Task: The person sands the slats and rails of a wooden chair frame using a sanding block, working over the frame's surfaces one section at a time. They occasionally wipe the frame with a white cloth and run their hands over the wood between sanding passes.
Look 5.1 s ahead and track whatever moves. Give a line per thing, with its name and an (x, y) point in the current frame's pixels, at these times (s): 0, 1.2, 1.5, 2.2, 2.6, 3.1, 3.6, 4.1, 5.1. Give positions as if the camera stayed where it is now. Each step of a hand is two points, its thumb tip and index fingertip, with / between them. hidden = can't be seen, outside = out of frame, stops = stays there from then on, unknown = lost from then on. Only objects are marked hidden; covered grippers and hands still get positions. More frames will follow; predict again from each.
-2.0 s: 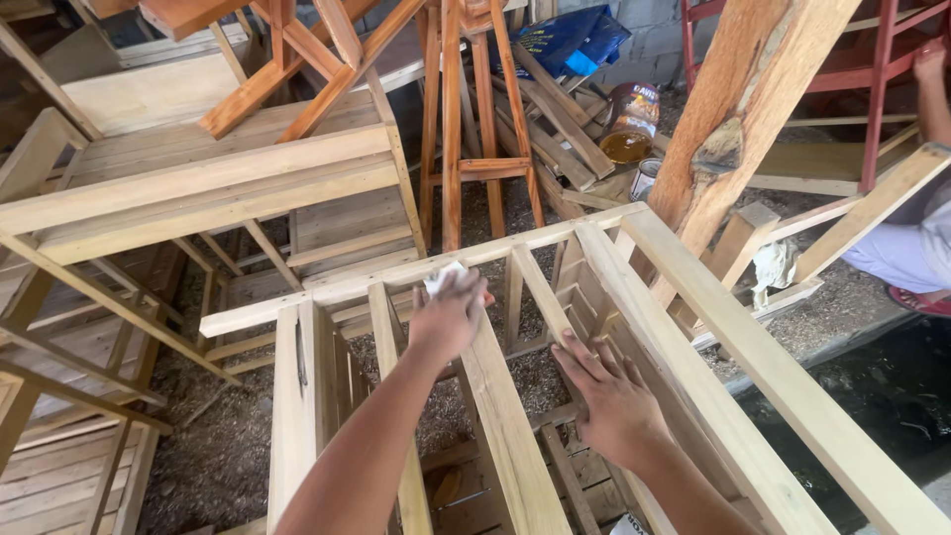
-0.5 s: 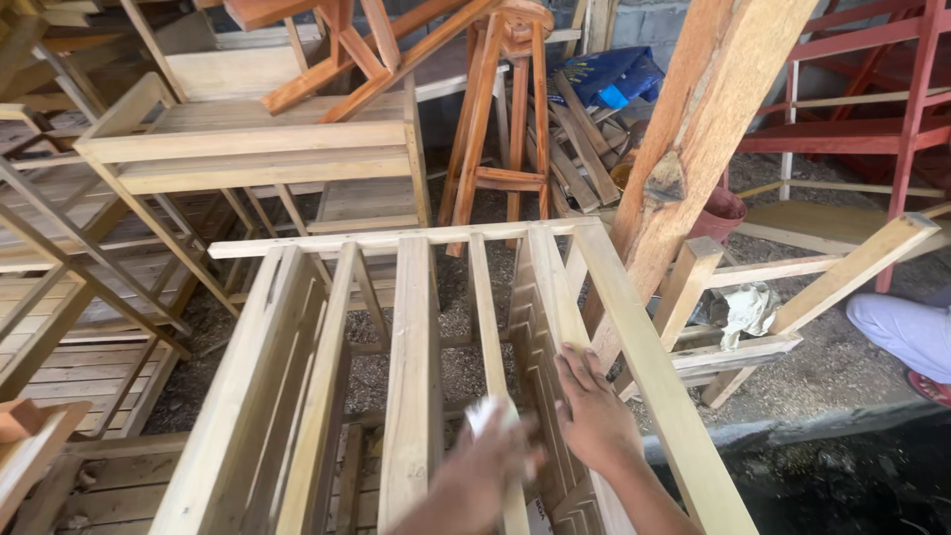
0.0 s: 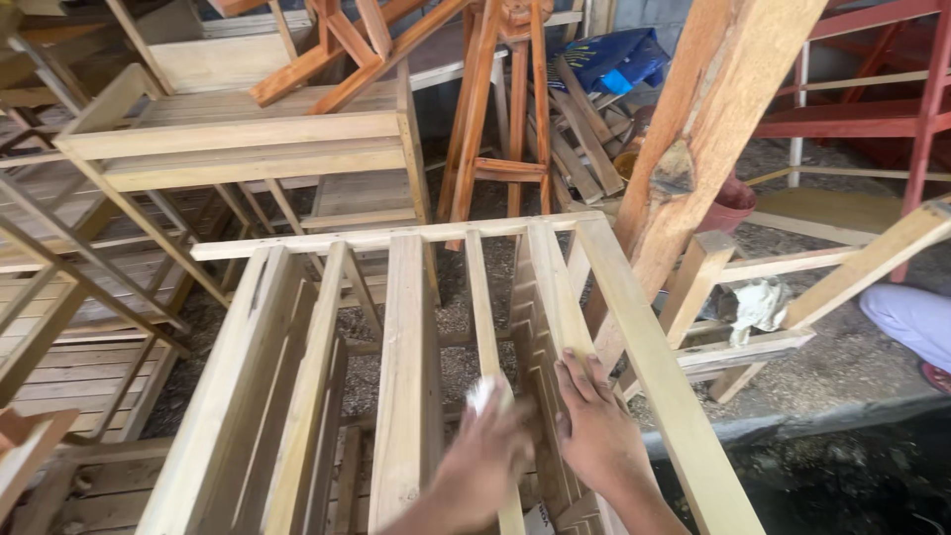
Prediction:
orange and white sanding pad: (486, 397) (612, 466) (557, 309) (347, 376) (370, 472) (362, 275) (369, 342) (375, 379) (367, 383)
left hand: (525, 449)/(520, 445) (641, 532)/(655, 497) (598, 340)/(605, 325) (346, 419)/(360, 382) (398, 492)/(390, 461) (375, 279)/(349, 260) (381, 333)/(374, 341) (377, 349)/(373, 360) (366, 356)/(362, 370)
right hand: (563, 417)/(561, 361) (679, 411)/(668, 379) (681, 465)/(673, 431) (496, 388)/(492, 360) (383, 391)/(389, 354) (404, 364)/(431, 301) (390, 375)/(413, 305) (405, 374)/(411, 304) (411, 431)/(401, 362)

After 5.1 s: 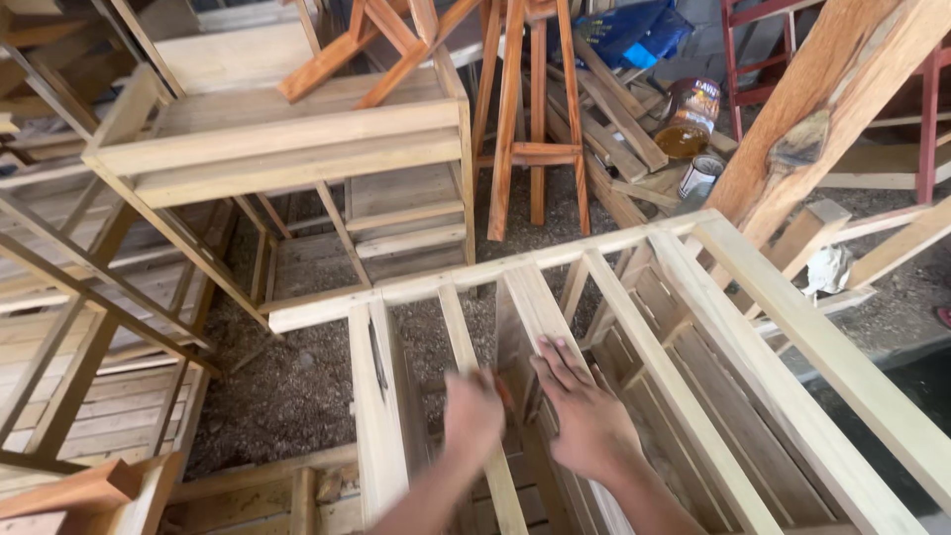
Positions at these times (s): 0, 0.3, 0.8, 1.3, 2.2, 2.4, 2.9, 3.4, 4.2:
orange and white sanding pad: (495, 386) (469, 314) (456, 301) (460, 302) (475, 357) (497, 425) (483, 381) (473, 339) (493, 429)
left hand: (491, 359)/(485, 374) (471, 317)/(462, 321) (460, 273)/(470, 285) (449, 271)/(473, 291) (479, 334)/(492, 354) (499, 391)/(499, 417) (489, 357)/(488, 379) (486, 315)/(492, 349) (500, 396)/(489, 415)
right hand: (568, 432)/(539, 361) (566, 429)/(537, 355) (568, 426)/(539, 350) (565, 424)/(537, 350) (562, 417)/(534, 343) (561, 417)/(534, 342) (558, 413)/(532, 342) outside/(581, 442) (589, 525)/(565, 420)

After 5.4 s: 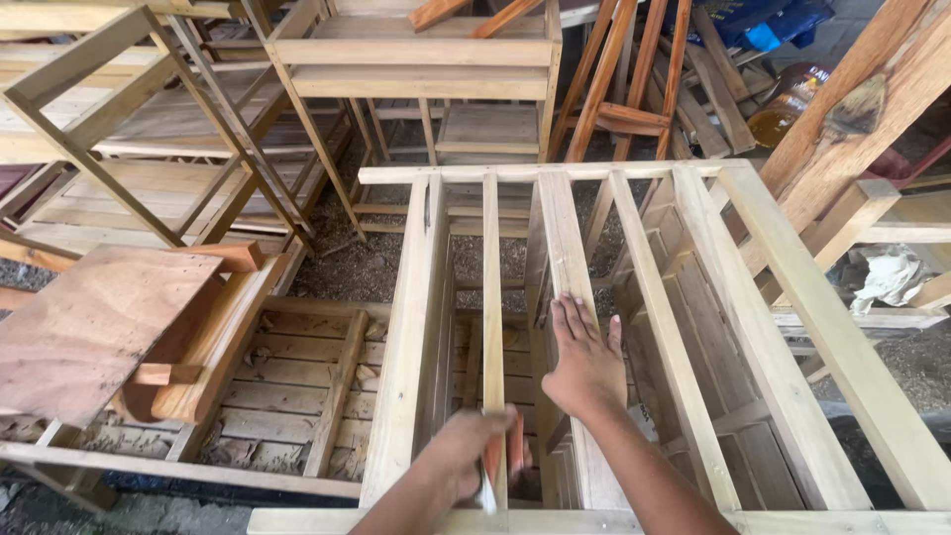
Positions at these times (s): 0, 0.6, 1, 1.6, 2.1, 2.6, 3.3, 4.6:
orange and white sanding pad: (499, 458) (496, 416) (493, 460) (492, 420) (501, 387) (498, 360) (494, 351) (497, 271)
left hand: (510, 406)/(517, 420) (494, 353)/(511, 395) (513, 383)/(514, 428) (520, 391)/(516, 426) (538, 384)/(500, 397) (530, 318)/(515, 343) (533, 345)/(512, 362) (531, 235)/(515, 244)
right hand: (564, 374)/(561, 298) (558, 370)/(557, 297) (558, 372)/(556, 299) (558, 364)/(556, 292) (554, 366)/(556, 293) (557, 396)/(552, 326) (567, 432)/(556, 373) (557, 437)/(554, 403)

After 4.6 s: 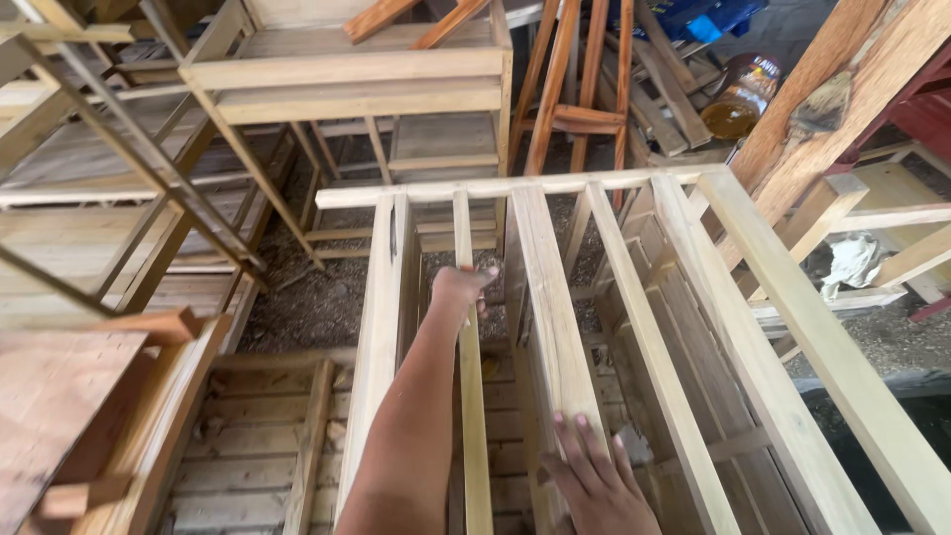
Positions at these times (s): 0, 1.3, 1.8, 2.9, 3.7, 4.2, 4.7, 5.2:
orange and white sanding pad: (470, 305) (474, 258) (478, 305) (446, 211) (447, 268) (459, 277) (463, 207) (464, 224)
left hand: (503, 262)/(486, 273) (481, 251)/(479, 265) (490, 309)/(474, 307) (521, 211)/(492, 171) (532, 288)/(497, 233) (496, 318)/(483, 324) (509, 233)/(492, 250) (495, 259)/(488, 272)
right hand: (556, 486)/(549, 448) (539, 334)/(529, 269) (535, 330)/(528, 266) (534, 334)/(528, 266) (543, 327)/(529, 267) (536, 325)/(529, 263) (539, 335)/(529, 268) (536, 335)/(529, 268)

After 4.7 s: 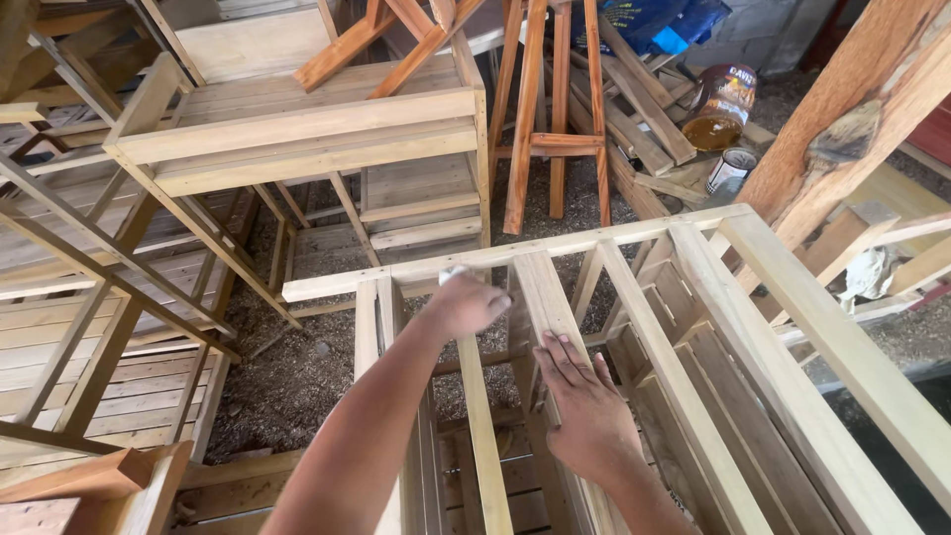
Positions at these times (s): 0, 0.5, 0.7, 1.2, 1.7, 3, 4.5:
orange and white sanding pad: (453, 276) (456, 293) (472, 387) (455, 305) hidden hidden hidden
left hand: (510, 301)/(493, 321) (496, 329)/(490, 346) (528, 425)/(520, 430) (488, 338)/(498, 343) (507, 376)/(515, 361) (475, 360)/(469, 361) outside/(530, 485)
right hand: (564, 426)/(540, 345) (561, 427)/(541, 345) (557, 426)/(542, 341) (563, 424)/(542, 343) (560, 420)/(543, 340) (554, 408)/(539, 333) (565, 506)/(557, 406)

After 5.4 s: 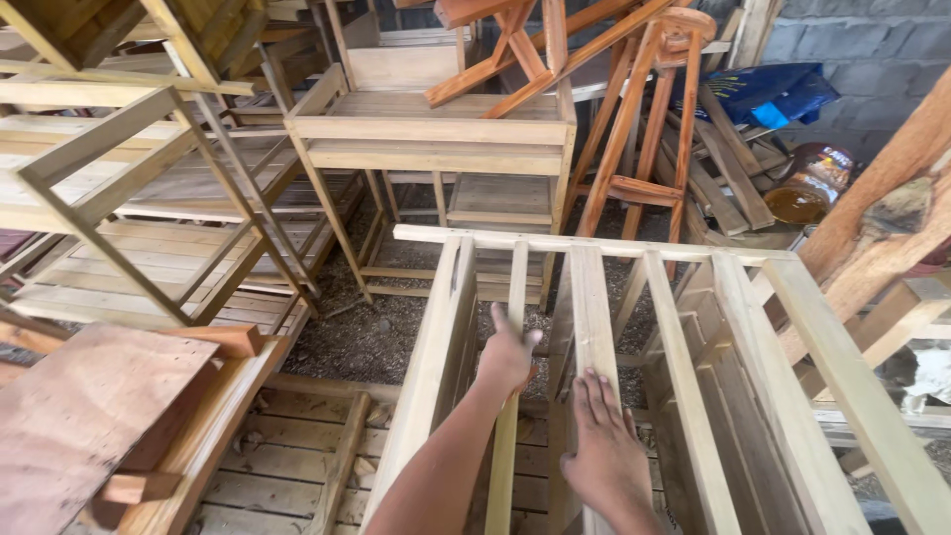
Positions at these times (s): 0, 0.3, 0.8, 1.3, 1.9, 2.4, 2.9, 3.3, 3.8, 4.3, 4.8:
orange and white sanding pad: hidden hidden hidden hidden hidden (539, 485) (540, 469) (536, 462) hidden hidden hidden
left hand: (536, 335)/(488, 307) (531, 406)/(480, 375) (530, 411)/(481, 366) (540, 337)/(488, 307) (561, 436)/(557, 381) (551, 444)/(557, 398) (552, 445)/(554, 394) (550, 420)/(549, 384) (521, 428)/(536, 361) outside/(527, 462) (517, 426)/(486, 349)
right hand: (573, 456)/(585, 375) (567, 449)/(579, 372) (567, 437)/(576, 365) (572, 444)/(578, 372) (574, 532)/(597, 444) (579, 520)/(604, 439) (583, 519)/(604, 441) (583, 526)/(604, 443) (582, 525)/(601, 445) (569, 526)/(594, 442) (573, 526)/(594, 438)

